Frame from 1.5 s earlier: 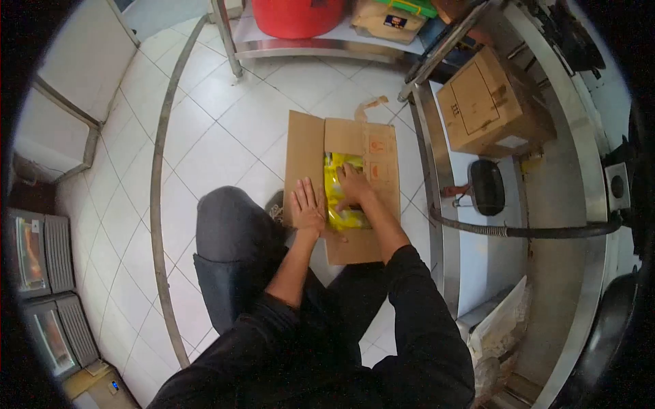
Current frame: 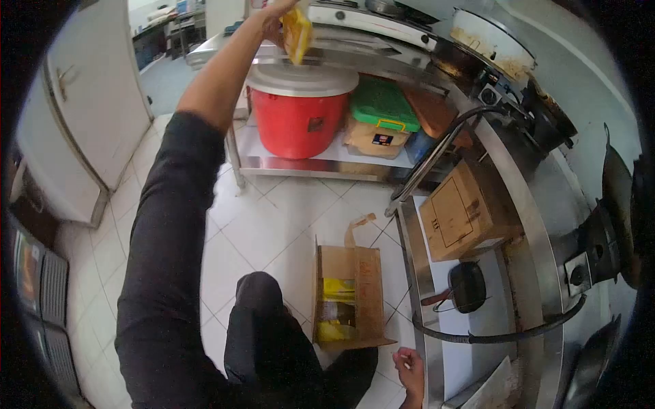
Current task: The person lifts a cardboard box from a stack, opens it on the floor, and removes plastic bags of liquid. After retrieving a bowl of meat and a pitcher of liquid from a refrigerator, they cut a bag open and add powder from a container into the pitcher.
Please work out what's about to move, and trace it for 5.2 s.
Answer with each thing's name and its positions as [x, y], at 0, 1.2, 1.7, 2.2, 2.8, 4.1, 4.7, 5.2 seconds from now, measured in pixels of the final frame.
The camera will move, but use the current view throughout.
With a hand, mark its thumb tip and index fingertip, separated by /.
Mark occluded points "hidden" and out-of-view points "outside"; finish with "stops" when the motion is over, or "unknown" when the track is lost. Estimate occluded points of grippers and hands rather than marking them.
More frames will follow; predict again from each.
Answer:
yellow cooking oil pouch: [296, 34] hidden [317, 43] stops
yellow cooking oil pouch: [337, 310] [339, 314] [325, 182] hidden hidden hidden hidden hidden
yellow cooking oil pouch: hidden hidden [342, 318] [338, 309] [335, 302] [328, 109] [309, 43] [309, 43]
left hand: [303, 4]/[300, 22] [332, 320]/[336, 293] [337, 185]/[328, 165] [343, 118]/[335, 108] [357, 265]/[352, 253] [286, 219]/[278, 212] [298, 216]/[291, 209] [307, 221]/[301, 214]
right hand: [394, 356]/[399, 352] [345, 325]/[343, 312] [398, 177]/[402, 152] [333, 297]/[333, 291] [342, 277]/[342, 280] [358, 85]/[349, 83] [345, 286]/[343, 292] [344, 315]/[347, 315]

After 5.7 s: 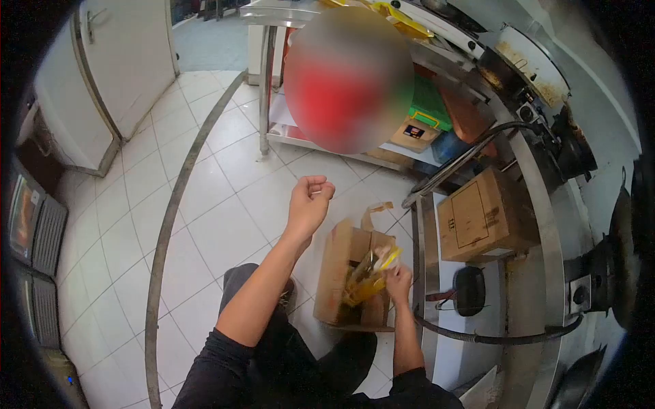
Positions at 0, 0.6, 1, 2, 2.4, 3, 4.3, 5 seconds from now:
cardboard box with orange markings: [356, 276] [356, 276] [361, 282] [350, 274] [341, 290] [338, 298] [358, 385] [445, 366]
yellow cooking oil pouch: [370, 276] [428, 38] hidden hidden hidden hidden hidden hidden
left hand: [331, 185]/[324, 180] [340, 185]/[332, 181] [356, 246]/[342, 250] [341, 302]/[333, 292] [319, 292]/[319, 302] [311, 289]/[308, 286] [356, 365]/[357, 368] [423, 342]/[416, 346]
right hand: [389, 268]/[388, 271] [449, 59]/[443, 65] [395, 301]/[406, 298] [373, 302]/[378, 299] [363, 323]/[356, 321] [372, 330]/[361, 323] outside outside/[416, 399]

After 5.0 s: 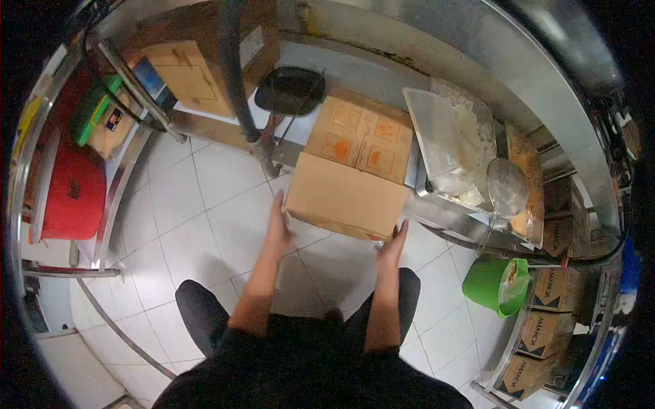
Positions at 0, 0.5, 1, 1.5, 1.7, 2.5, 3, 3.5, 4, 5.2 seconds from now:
cardboard box with orange markings: [351, 164] [356, 131] [356, 112] [344, 117] stops
left hand: [286, 192]/[299, 196] [329, 148]/[342, 153] [284, 280]/[281, 268] [250, 306]/[235, 286] [243, 335]/[233, 319] [95, 371]/[101, 372] unknown
right hand: [405, 220]/[389, 215] [360, 182]/[376, 182] [353, 122]/[345, 129] [321, 187]/[325, 185] [297, 297]/[302, 294] [52, 229]/[61, 231] unknown

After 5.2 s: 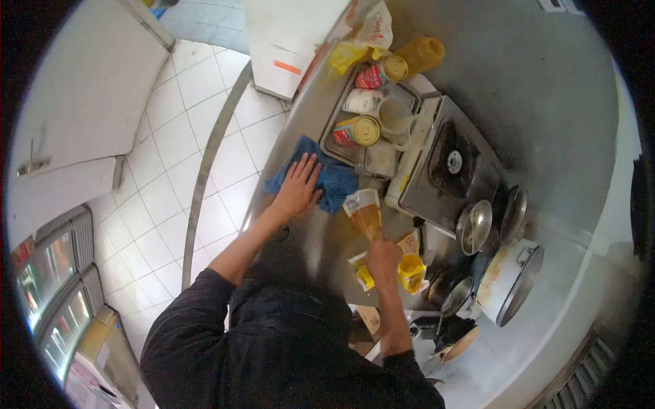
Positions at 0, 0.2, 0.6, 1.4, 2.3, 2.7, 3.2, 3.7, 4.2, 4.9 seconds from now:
yellow cooking oil pouch: [366, 217] [360, 239] [335, 143] [352, 75] [346, 72] [346, 72] [346, 72] hidden hidden hidden
yellow cooking oil pouch: [366, 270] [366, 270] [366, 270] [366, 270] [345, 261] [352, 239] hidden hidden hidden hidden
left hand: [321, 194]/[318, 163] [333, 243]/[338, 176] [336, 163]/[329, 107] [344, 102]/[328, 61] [373, 264]/[371, 255] [362, 250]/[354, 225] [189, 336]/[182, 328] [161, 364]/[164, 363] [147, 368]/[151, 368] unknown
right hand: [372, 247]/[378, 239] [382, 258]/[384, 247] [352, 139]/[349, 131] [336, 272]/[344, 264] [353, 304]/[369, 292] [357, 279]/[361, 277] [238, 305]/[245, 303] [114, 308]/[114, 301] unknown

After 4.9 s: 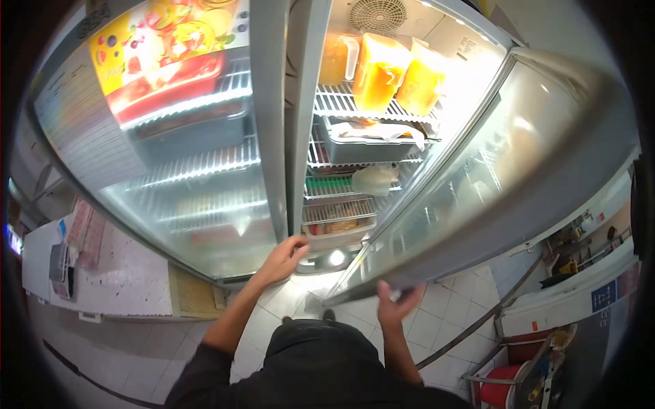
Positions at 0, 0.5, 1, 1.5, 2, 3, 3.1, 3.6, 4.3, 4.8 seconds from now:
glass refrigerator door: [481, 194] [461, 240] [442, 254] [431, 317] [431, 317] [431, 317] [431, 317] [431, 317] [431, 317] [481, 241]
round steel bowl: [330, 260] [330, 260] [330, 260] [330, 260] [330, 260] [300, 291] [304, 292] [335, 292] [361, 234] [339, 220]
plastic bag of raw meat: [320, 303] [320, 303] [320, 303] [320, 303] [318, 303] [301, 290] [305, 291] [335, 290] [358, 234] [338, 221]
left hand: [307, 249]/[308, 245] [346, 200]/[343, 194] [311, 253]/[309, 251] [300, 312]/[299, 316] [314, 299]/[307, 301] [292, 287]/[287, 289] [296, 289]/[291, 289] [321, 290]/[317, 285] [343, 246]/[341, 237] [330, 231]/[325, 225]
right hand: [382, 283]/[416, 269] [465, 307]/[486, 300] [462, 307]/[468, 306] [328, 309]/[332, 311] [325, 298]/[328, 301] [311, 291]/[312, 290] [316, 294]/[317, 293] [354, 295]/[353, 292] [382, 344]/[382, 344] [377, 293]/[373, 297]

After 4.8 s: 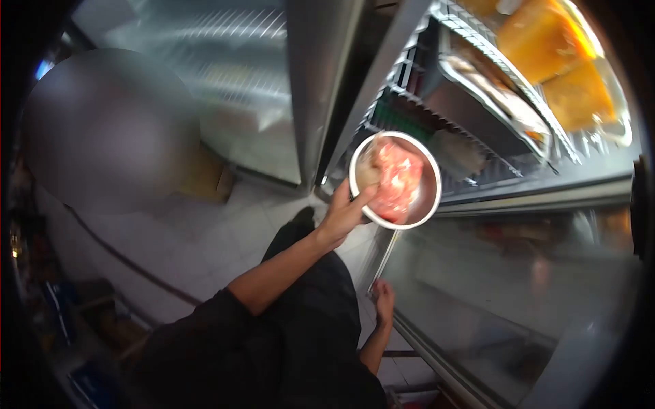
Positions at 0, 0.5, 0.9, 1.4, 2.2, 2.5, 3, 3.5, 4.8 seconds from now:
glass refrigerator door: [507, 297] [535, 299] stops
round steel bowl: [395, 180] [405, 143] [417, 121] hidden hidden hidden hidden hidden hidden
plastic bag of raw meat: [393, 180] [399, 142] [415, 121] hidden hidden hidden hidden hidden hidden
clear plastic pitcher of orange liquid: [583, 100] [583, 100] [583, 100] [583, 100] [583, 100] [583, 100] [590, 97] [620, 130] outside
left hand: [374, 187]/[373, 174] [386, 153]/[377, 136] [402, 121]/[390, 109] [410, 110]/[409, 109] [413, 90]/[405, 86] [408, 132]/[401, 122] [367, 214]/[368, 201] [377, 205]/[383, 196] [362, 353]/[358, 350]
right hand: [380, 281]/[374, 282] [422, 148]/[417, 143] [421, 118]/[421, 115] [418, 123]/[415, 121] [417, 133]/[415, 126] [495, 204]/[491, 198] unknown

